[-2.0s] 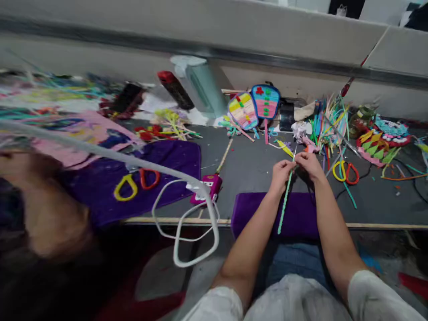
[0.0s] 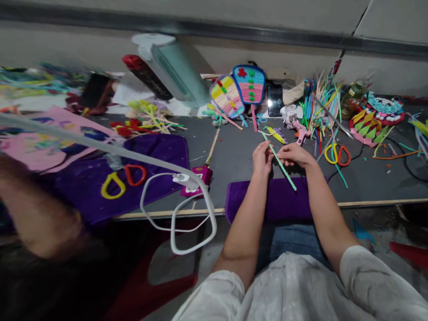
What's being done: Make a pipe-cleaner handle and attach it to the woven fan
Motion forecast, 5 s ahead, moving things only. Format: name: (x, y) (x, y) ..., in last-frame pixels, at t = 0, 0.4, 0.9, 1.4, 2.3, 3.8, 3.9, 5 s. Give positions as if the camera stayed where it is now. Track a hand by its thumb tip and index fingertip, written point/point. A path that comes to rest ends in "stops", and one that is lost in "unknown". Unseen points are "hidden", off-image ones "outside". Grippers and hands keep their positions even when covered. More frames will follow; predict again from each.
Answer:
stick wrapped in mint-green pipe cleaner: (281, 165) (278, 166) (273, 175) (276, 175) (274, 181) (275, 181) (275, 181) (278, 180)
long pale-green pipe cleaners: hidden hidden hidden hidden hidden (323, 108) (322, 108) (305, 128)
left hand: (270, 141)/(269, 142) (271, 140)/(271, 141) (274, 141)/(272, 139) (282, 144)/(281, 139) (279, 143)/(281, 142) (279, 142)/(282, 144) (280, 142)/(282, 143) (282, 144)/(281, 146)
right hand: (275, 156)/(280, 160) (274, 159)/(279, 163) (276, 156)/(277, 160) (299, 129)/(299, 134) (341, 151)/(339, 153) (336, 107)/(335, 108) (334, 107)/(333, 108) (284, 136)/(285, 138)

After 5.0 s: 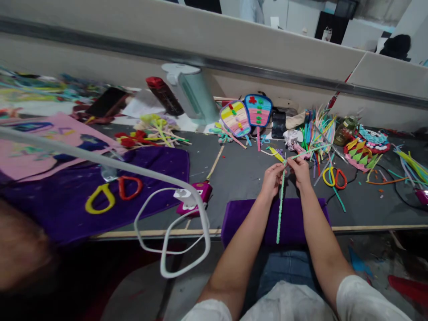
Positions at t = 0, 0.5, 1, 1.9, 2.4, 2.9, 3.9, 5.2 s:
long pale-green pipe cleaners: (308, 152) (310, 151) (309, 148) (308, 148) (314, 145) (320, 129) (320, 130) hidden
left hand: (287, 166)/(285, 167) (285, 164)/(284, 167) (285, 163)/(284, 166) (285, 165)/(284, 166) (287, 166)/(286, 166) (277, 164)/(277, 162) (272, 162)/(273, 160) (272, 163)/(272, 160)
right hand: (288, 159)/(288, 160) (289, 158)/(289, 161) (287, 159)/(288, 161) (288, 160)/(287, 161) (293, 157)/(292, 161) (303, 156)/(303, 156) (311, 144)/(313, 142) (288, 156)/(286, 158)

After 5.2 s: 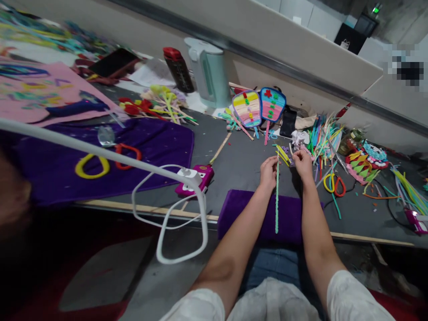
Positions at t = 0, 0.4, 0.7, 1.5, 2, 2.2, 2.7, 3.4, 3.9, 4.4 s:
stick wrapped in mint-green pipe cleaner: (277, 193) (277, 195) (278, 195) (282, 201) (283, 202) (282, 203) (281, 203) (282, 207) (282, 206) (277, 198)
bunch of short yellow pipe cleaners: (284, 155) (282, 154) (279, 154) (280, 153) (285, 137) (287, 133) (289, 133) (283, 136) (261, 152) (242, 148)
left hand: (279, 160)/(279, 158) (280, 160)/(280, 159) (281, 161)/(280, 159) (294, 163)/(293, 162) (296, 166)/(296, 164) (295, 166)/(296, 164) (295, 166)/(297, 165) (301, 172)/(303, 171) (300, 173)/(303, 171) (287, 164)/(289, 162)
right hand: (294, 157)/(292, 158) (284, 160)/(287, 158) (283, 158)/(285, 157) (288, 158)/(286, 161) (283, 145)/(283, 146) (286, 141)/(286, 144) (288, 140)/(289, 143) (285, 141)/(286, 145) (268, 155)/(269, 155) (252, 149)/(254, 144)

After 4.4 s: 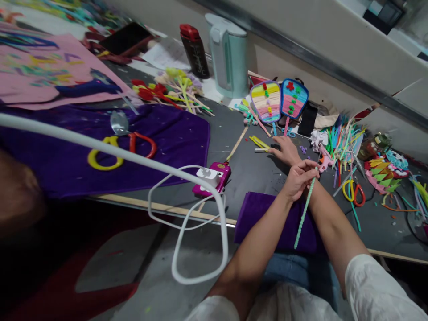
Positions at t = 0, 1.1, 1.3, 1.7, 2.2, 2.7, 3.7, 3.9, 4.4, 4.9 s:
stick wrapped in mint-green pipe cleaner: (306, 208) (301, 204) (298, 205) (300, 205) (299, 204) (298, 204) (299, 204) (302, 203) (294, 198) (294, 199)
single pale-yellow pipe cleaner: hidden hidden hidden hidden hidden hidden hidden (297, 141) (315, 162) (316, 161)
left hand: (320, 172)/(319, 168) (316, 171)/(312, 172) (315, 173)/(312, 173) (317, 174)/(312, 173) (318, 170)/(315, 172) (316, 166)/(310, 169) (304, 158)/(307, 165) (305, 158)/(308, 160) (307, 163)/(304, 162) (306, 161)/(303, 164)
right hand: (272, 147)/(273, 141) (318, 161)/(316, 166) (317, 161)/(315, 166) (318, 161)/(315, 166) (317, 160)/(315, 165) (313, 159)/(312, 165) (278, 151)/(277, 154) (302, 146)/(300, 149) (328, 164)/(330, 168) unknown

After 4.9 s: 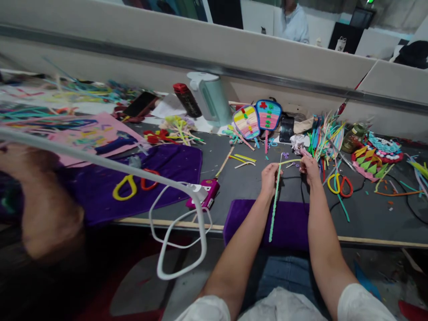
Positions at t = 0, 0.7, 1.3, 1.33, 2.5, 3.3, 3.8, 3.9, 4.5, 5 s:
left hand: (279, 164)/(280, 167) (281, 164)/(282, 168) (283, 163)/(282, 168) (283, 164)/(282, 168) (286, 170)/(283, 167) stops

